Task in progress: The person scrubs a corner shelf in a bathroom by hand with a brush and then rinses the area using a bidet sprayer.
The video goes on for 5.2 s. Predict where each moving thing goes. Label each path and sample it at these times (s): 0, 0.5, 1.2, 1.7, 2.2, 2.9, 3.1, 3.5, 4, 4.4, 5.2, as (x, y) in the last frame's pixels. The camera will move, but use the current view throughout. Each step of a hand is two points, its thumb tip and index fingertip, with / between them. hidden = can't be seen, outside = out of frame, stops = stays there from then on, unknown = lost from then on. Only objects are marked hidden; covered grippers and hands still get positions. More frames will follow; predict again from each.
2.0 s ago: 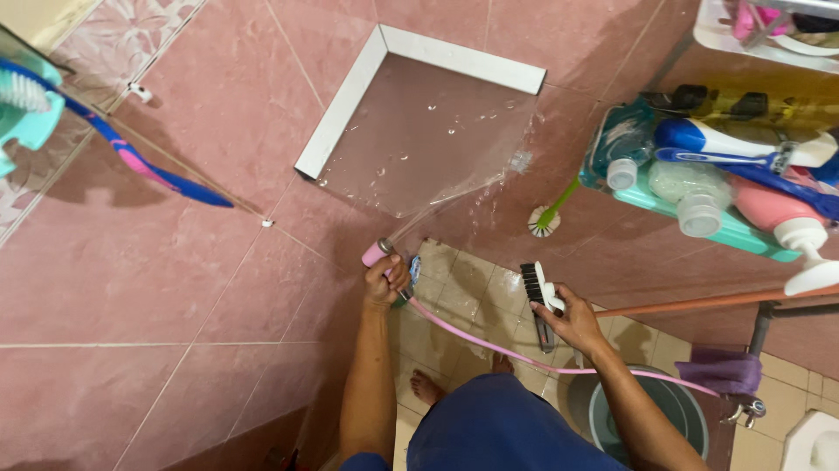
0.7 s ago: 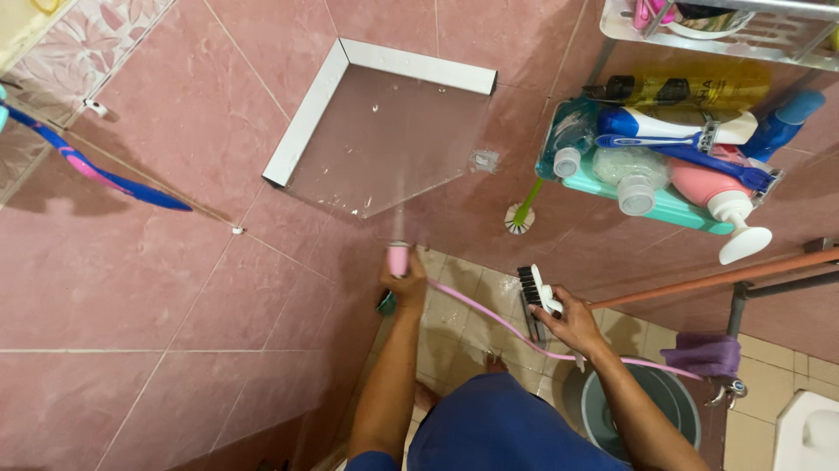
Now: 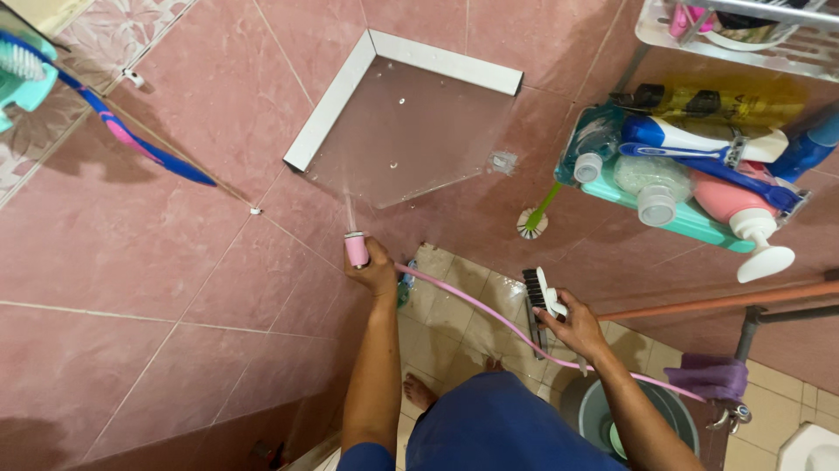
pink bidet sprayer with hose: (355, 250) (307, 235) (327, 213) (325, 228) (337, 232) (333, 215) (339, 209) (333, 207) (359, 207) (382, 218) (401, 268)
white scrub brush with black bristles: (544, 296) (531, 291) (532, 294) (523, 292) (522, 294) (528, 302) stops
left hand: (368, 236)/(373, 242) (314, 223)/(318, 239) (334, 213)/(337, 217) (333, 231)/(332, 239) (345, 236)/(344, 243) (346, 215)/(347, 221) (351, 206)/(352, 217) (344, 200)/(346, 211) (370, 203)/(373, 211) (399, 213)/(392, 229) (417, 268)/(415, 267)
right hand: (537, 311)/(542, 297) (524, 307)/(533, 292) (525, 310)/(536, 296) (516, 308)/(526, 296) (514, 310)/(526, 302) (520, 318)/(533, 309) (518, 318)/(532, 307) (525, 323)/(537, 313) (524, 320)/(536, 309) (526, 319)/(535, 309) (520, 322)/(528, 307)

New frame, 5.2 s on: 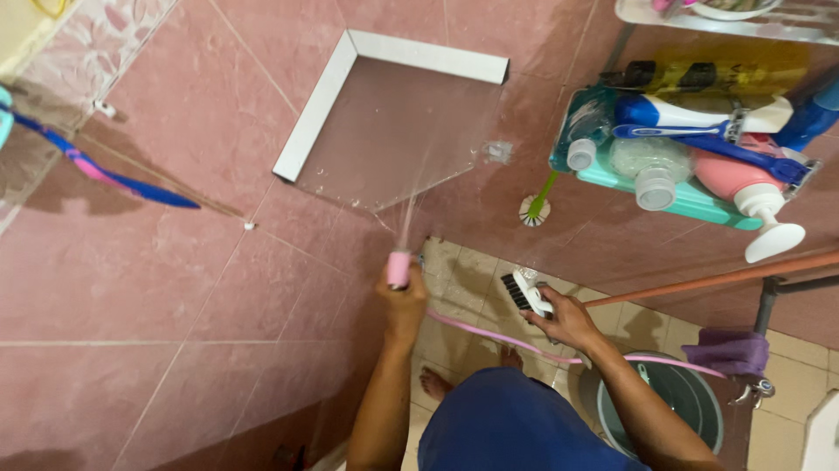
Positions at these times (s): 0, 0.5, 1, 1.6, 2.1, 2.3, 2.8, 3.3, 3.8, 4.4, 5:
pink bidet sprayer with hose: (399, 268) (482, 219) (450, 227) (386, 269) (483, 274) (522, 302) (572, 363) (617, 358) (660, 322) (648, 308) (658, 327)
white scrub brush with black bristles: (528, 296) (537, 297) (561, 291) (508, 288) (559, 289) (581, 303) (575, 341) (589, 353) (659, 267) (661, 238) (654, 220)
left hand: (414, 267)/(412, 266) (492, 227)/(480, 221) (457, 231)/(448, 236) (392, 264)/(388, 261) (499, 282)/(490, 272) (535, 313)/(528, 298) (590, 371)/(589, 351) (633, 359)/(626, 351) (671, 321)/(659, 319) (656, 303)/(642, 309) (679, 340)/(651, 316)
right hand: (524, 314)/(532, 298) (537, 318)/(543, 298) (557, 305)/(572, 281) (511, 303)/(511, 278) (563, 304)/(569, 280) (591, 311)/(594, 289) (614, 337)/(582, 335) (643, 383)/(618, 357) (704, 255)/(695, 259) (702, 207)/(706, 203) (617, 347)/(611, 324)

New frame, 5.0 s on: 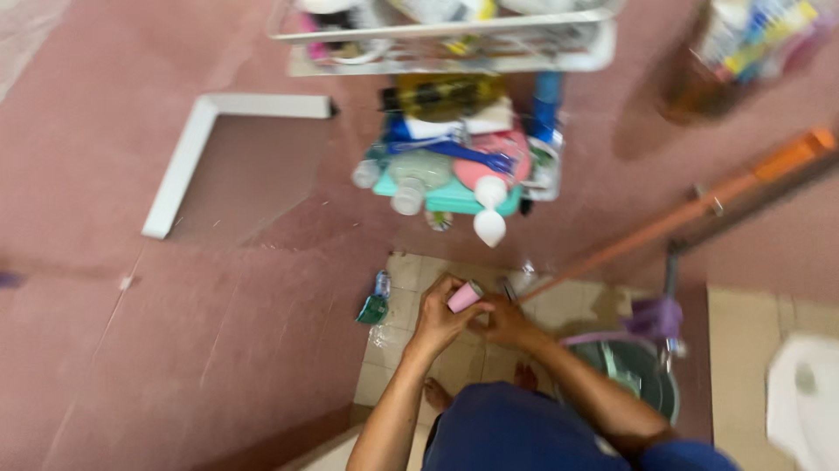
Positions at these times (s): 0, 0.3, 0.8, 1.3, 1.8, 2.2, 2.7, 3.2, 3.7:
pink bidet sprayer with hose: (464, 297) (535, 294) (757, 301) (761, 205) (744, 199) (744, 188) (762, 185) hidden hidden
left hand: (490, 305)/(470, 288) (513, 333)/(500, 278) (614, 311)/(618, 286) (622, 288)/(617, 272) (608, 282)/(603, 270) (606, 280)/(600, 269) (474, 266)/(467, 256) (265, 312)/(238, 305) (199, 345)/(186, 342)
right hand: (469, 324)/(461, 304) (515, 312)/(512, 290) (691, 288)/(701, 277) (712, 207)/(725, 214) (722, 204)/(736, 196) (720, 194)/(731, 183) (657, 250)/(656, 247) (279, 245)/(269, 217) (215, 224)/(218, 184)

